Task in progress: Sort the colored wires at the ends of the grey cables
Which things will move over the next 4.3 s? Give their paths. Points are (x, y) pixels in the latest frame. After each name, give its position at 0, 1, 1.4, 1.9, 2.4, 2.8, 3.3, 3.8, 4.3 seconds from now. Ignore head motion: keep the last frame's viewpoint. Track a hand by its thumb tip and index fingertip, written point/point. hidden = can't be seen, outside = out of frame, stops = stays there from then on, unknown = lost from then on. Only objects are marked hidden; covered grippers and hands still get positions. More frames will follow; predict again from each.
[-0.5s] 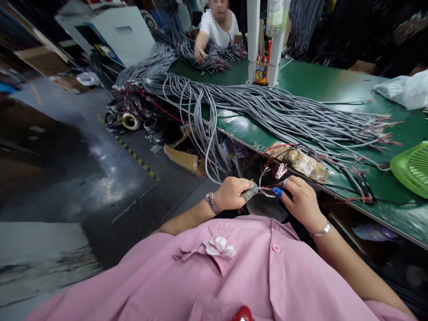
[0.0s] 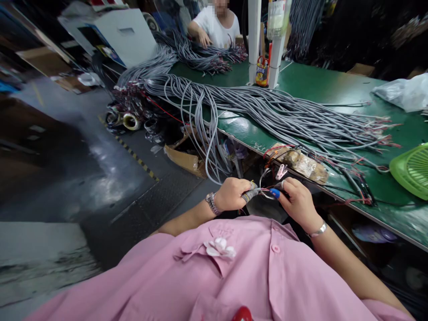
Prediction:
grey cable with colored wire ends: (258, 190) (262, 187) (253, 174) (266, 190) (262, 191) (261, 190) (261, 192) (260, 193) (250, 193)
left hand: (228, 192)/(225, 193) (234, 190)/(232, 189) (222, 174)/(219, 176) (234, 190)/(230, 190) (231, 192)/(229, 192) (230, 191)/(228, 190) (229, 194)/(229, 192) (224, 197)/(227, 193) (222, 195)/(224, 196)
right hand: (250, 190)/(256, 195) (249, 204)/(253, 208) (274, 200)/(265, 203) (252, 191)/(253, 188) (248, 190)/(245, 185) (242, 188)/(244, 182) (244, 193)/(246, 186) (249, 191)/(250, 183) (234, 177)/(236, 173)

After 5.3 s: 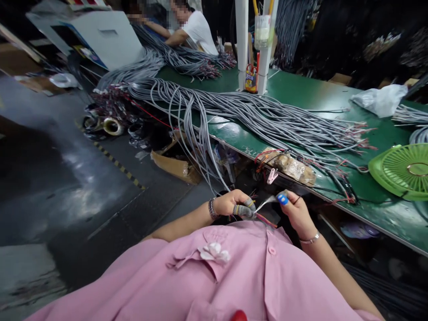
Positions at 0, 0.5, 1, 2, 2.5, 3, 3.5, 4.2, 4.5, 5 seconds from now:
grey cable with colored wire ends: (254, 212) (265, 185) (266, 184) (258, 203) (261, 191) (264, 191) (256, 199) (259, 196) (254, 189) (247, 191)
left hand: (226, 213)/(227, 216) (240, 185)/(239, 188) (241, 183)/(239, 187) (233, 202)/(233, 205) (236, 193)/(235, 194) (240, 193)/(239, 194) (231, 200)/(232, 203) (231, 199)/(232, 193) (226, 189)/(225, 193) (216, 193)/(218, 194)
right hand: (256, 195)/(255, 200) (253, 173)/(249, 183) (256, 167)/(246, 177) (258, 174)/(249, 183) (254, 169)/(249, 178) (255, 166)/(247, 176) (260, 175)/(250, 184) (247, 198)/(246, 201) (252, 193)/(249, 193) (237, 197)/(238, 184)

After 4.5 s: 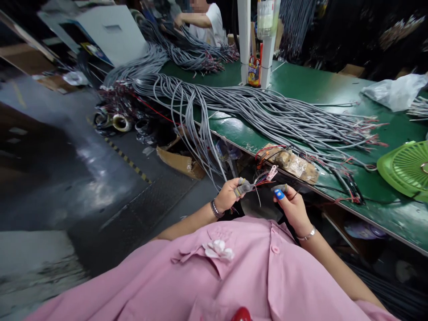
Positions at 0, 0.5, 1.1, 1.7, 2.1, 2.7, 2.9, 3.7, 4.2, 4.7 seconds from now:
grey cable with colored wire ends: (252, 186) (244, 188) (242, 203) (253, 188) (264, 178) (264, 183) (265, 185) (255, 208) (257, 180) (262, 179)
left hand: (224, 186)/(223, 189) (213, 189)/(216, 190) (213, 198)/(215, 202) (224, 183)/(224, 186) (236, 174)/(235, 178) (237, 181)/(235, 184) (239, 182)/(236, 186) (227, 201)/(227, 203) (228, 179)/(228, 180) (235, 176)/(234, 178)
right hand: (250, 190)/(247, 191) (234, 194)/(235, 181) (224, 198)/(224, 203) (262, 178)/(254, 187) (251, 171)/(249, 177) (252, 165)/(243, 170) (252, 167)/(243, 170) (258, 174)/(248, 180) (251, 168)/(245, 177) (250, 166)/(244, 171)

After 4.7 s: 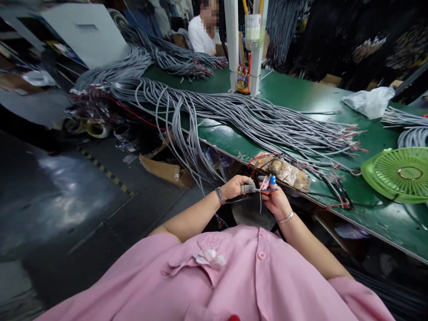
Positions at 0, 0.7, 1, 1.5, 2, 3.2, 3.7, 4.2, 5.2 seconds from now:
grey cable with colored wire ends: (257, 190) (259, 193) (253, 202) (246, 213) (248, 209) hidden hidden hidden hidden
left hand: (230, 189)/(228, 190) (232, 192)/(228, 195) (225, 201)/(224, 202) (218, 214)/(218, 215) (217, 211)/(218, 211) (214, 127)/(214, 120) (209, 126)/(208, 113) unknown
right hand: (244, 177)/(238, 182) (243, 178)/(238, 184) (251, 182)/(239, 187) (252, 186)/(241, 192) (253, 188)/(243, 193) unknown

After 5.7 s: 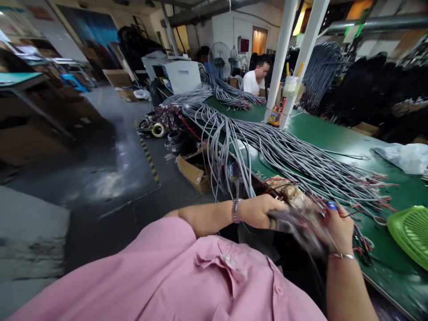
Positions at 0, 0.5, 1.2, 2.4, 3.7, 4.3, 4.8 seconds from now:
bunch of grey cables with colored wire ends: (253, 198) (218, 202) (231, 213) (227, 209) (234, 211) (235, 211) (230, 209)
left hand: (258, 236)/(257, 233) (206, 203)/(211, 213) (222, 215)/(221, 221) (219, 210)/(218, 217) (220, 209)/(224, 216) (219, 207)/(224, 214) (223, 215)/(224, 206)

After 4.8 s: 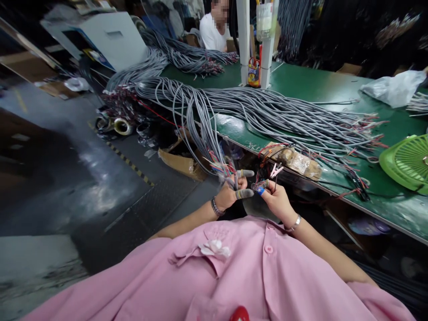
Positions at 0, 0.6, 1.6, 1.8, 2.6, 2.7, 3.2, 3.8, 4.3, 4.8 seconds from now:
bunch of grey cables with colored wire ends: (233, 183) (222, 177) (222, 177) (221, 177) (238, 183) (239, 187) (244, 202) (239, 200) stops
left hand: (227, 191)/(225, 181) (200, 168)/(199, 174) (203, 170)/(201, 174) (198, 170)/(201, 173) (235, 196)/(234, 196) (234, 198)/(232, 196) (236, 206)/(231, 204) (232, 204)/(227, 203) stops
right hand: (231, 188)/(235, 192) (234, 189)/(235, 190) (235, 191)/(238, 198) (237, 190)/(235, 192) (259, 193)/(253, 193) (262, 190)/(256, 188) (257, 195)/(261, 197) (251, 196)/(260, 202) (249, 194)/(257, 202) unknown

